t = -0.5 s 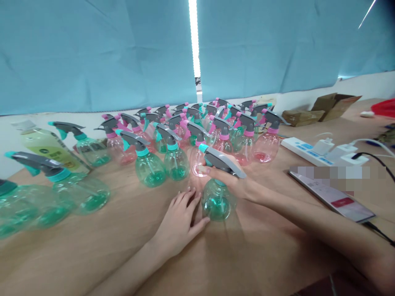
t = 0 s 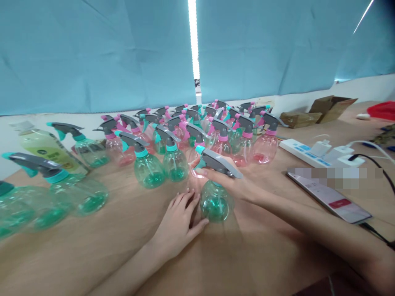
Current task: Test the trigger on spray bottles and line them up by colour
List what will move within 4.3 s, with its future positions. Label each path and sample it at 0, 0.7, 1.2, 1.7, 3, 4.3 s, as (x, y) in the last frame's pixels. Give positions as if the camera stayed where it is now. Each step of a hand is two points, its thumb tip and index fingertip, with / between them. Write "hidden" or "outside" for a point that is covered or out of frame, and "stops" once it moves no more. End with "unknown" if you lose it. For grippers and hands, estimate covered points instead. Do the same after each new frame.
right hand: (198, 173)/(196, 168) (199, 175)/(190, 160) (200, 173)/(194, 164) (200, 172)/(193, 165) (199, 172)/(202, 170) (199, 175)/(195, 164)

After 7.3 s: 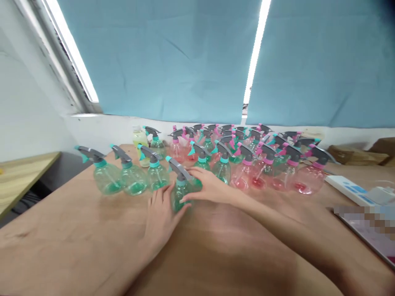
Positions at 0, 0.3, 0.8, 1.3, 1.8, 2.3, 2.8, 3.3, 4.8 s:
green spray bottle: (183, 187) (180, 169) stops
green spray bottle: (202, 164) (202, 164) (200, 168) (206, 183) (237, 207) (261, 208) (254, 199) (259, 195) (258, 196)
left hand: (188, 201)/(177, 183) (185, 185)/(173, 171) (184, 180)/(171, 164) (198, 209)/(190, 186) (244, 228)/(227, 196) (273, 234)/(255, 197) (252, 225)/(244, 193) (250, 224)/(240, 197) (250, 224)/(240, 200)
right hand: (181, 200)/(180, 176) (194, 151)/(196, 145) (195, 151)/(194, 142) (200, 163)/(197, 153) (243, 198)/(233, 172) (261, 193)/(254, 178) (253, 176)/(251, 176) (255, 173)/(265, 181) (256, 180)/(248, 175)

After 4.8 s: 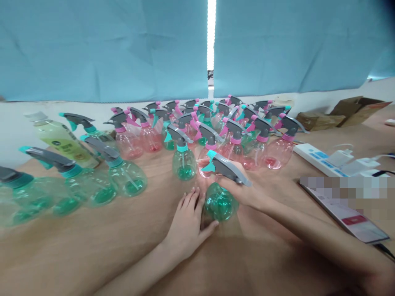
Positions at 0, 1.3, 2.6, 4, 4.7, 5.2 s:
right hand: (213, 178)/(203, 173) (219, 181)/(222, 180) (216, 177)/(202, 168) (212, 177)/(207, 170) (211, 173)/(222, 178) (211, 176)/(212, 173)

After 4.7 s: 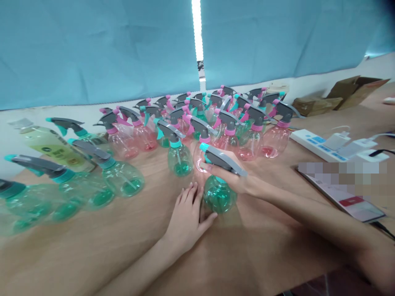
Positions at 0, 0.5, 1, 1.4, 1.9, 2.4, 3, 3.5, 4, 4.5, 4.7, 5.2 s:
right hand: (204, 167)/(215, 171) (203, 170)/(204, 168) (204, 171)/(200, 164) (204, 171)/(199, 163) (204, 171)/(199, 164) (204, 169)/(207, 170) (205, 169)/(217, 172) (204, 170)/(200, 162) (205, 170)/(201, 163) (205, 170)/(202, 164) (205, 169)/(207, 168) (205, 164)/(218, 169)

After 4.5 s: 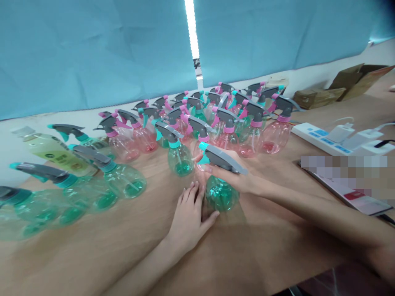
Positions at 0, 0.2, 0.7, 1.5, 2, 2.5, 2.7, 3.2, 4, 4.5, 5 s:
green spray bottle: (222, 183) (222, 182) (223, 182) (227, 183) (222, 182) (176, 190) (158, 185) (152, 174) (150, 166) stops
green spray bottle: (179, 154) (179, 154) (179, 154) (179, 154) (179, 154) (179, 154) (179, 154) (179, 154) (179, 154) (177, 158) (193, 195)
left hand: (216, 212)/(206, 188) (217, 212)/(207, 187) (216, 211)/(207, 189) (214, 208)/(206, 189) (210, 209)/(204, 191) (164, 243)/(164, 220) (151, 249)/(153, 228) (146, 229)/(154, 223) (154, 207)/(161, 205) (153, 209)/(160, 204) (201, 220)/(180, 190)
right hand: (203, 169)/(201, 164) (204, 169)/(206, 167) (204, 163)/(217, 168) (201, 176)/(202, 166) (214, 197)/(219, 170) (166, 207)/(174, 174) (147, 198)/(158, 171) (143, 180)/(152, 157) (172, 163)/(179, 156) (167, 163)/(182, 145) (183, 208)/(197, 180)

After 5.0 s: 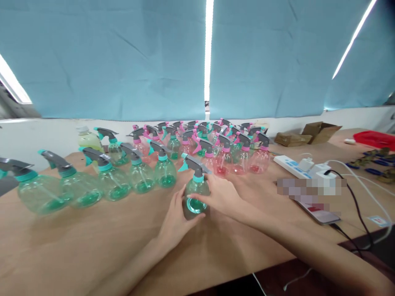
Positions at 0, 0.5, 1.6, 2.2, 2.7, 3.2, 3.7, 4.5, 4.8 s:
green spray bottle: (197, 191) (229, 197) (219, 185) stops
left hand: (200, 212)/(187, 186) (237, 218)/(223, 184) (210, 211)/(204, 196) stops
right hand: (190, 195)/(201, 179) (221, 181)/(218, 168) (209, 168)/(218, 172) (210, 168)/(216, 172) (210, 170)/(208, 170) (210, 170)/(211, 172) (210, 170)/(210, 170) (212, 168)/(221, 172) (211, 166)/(222, 172)

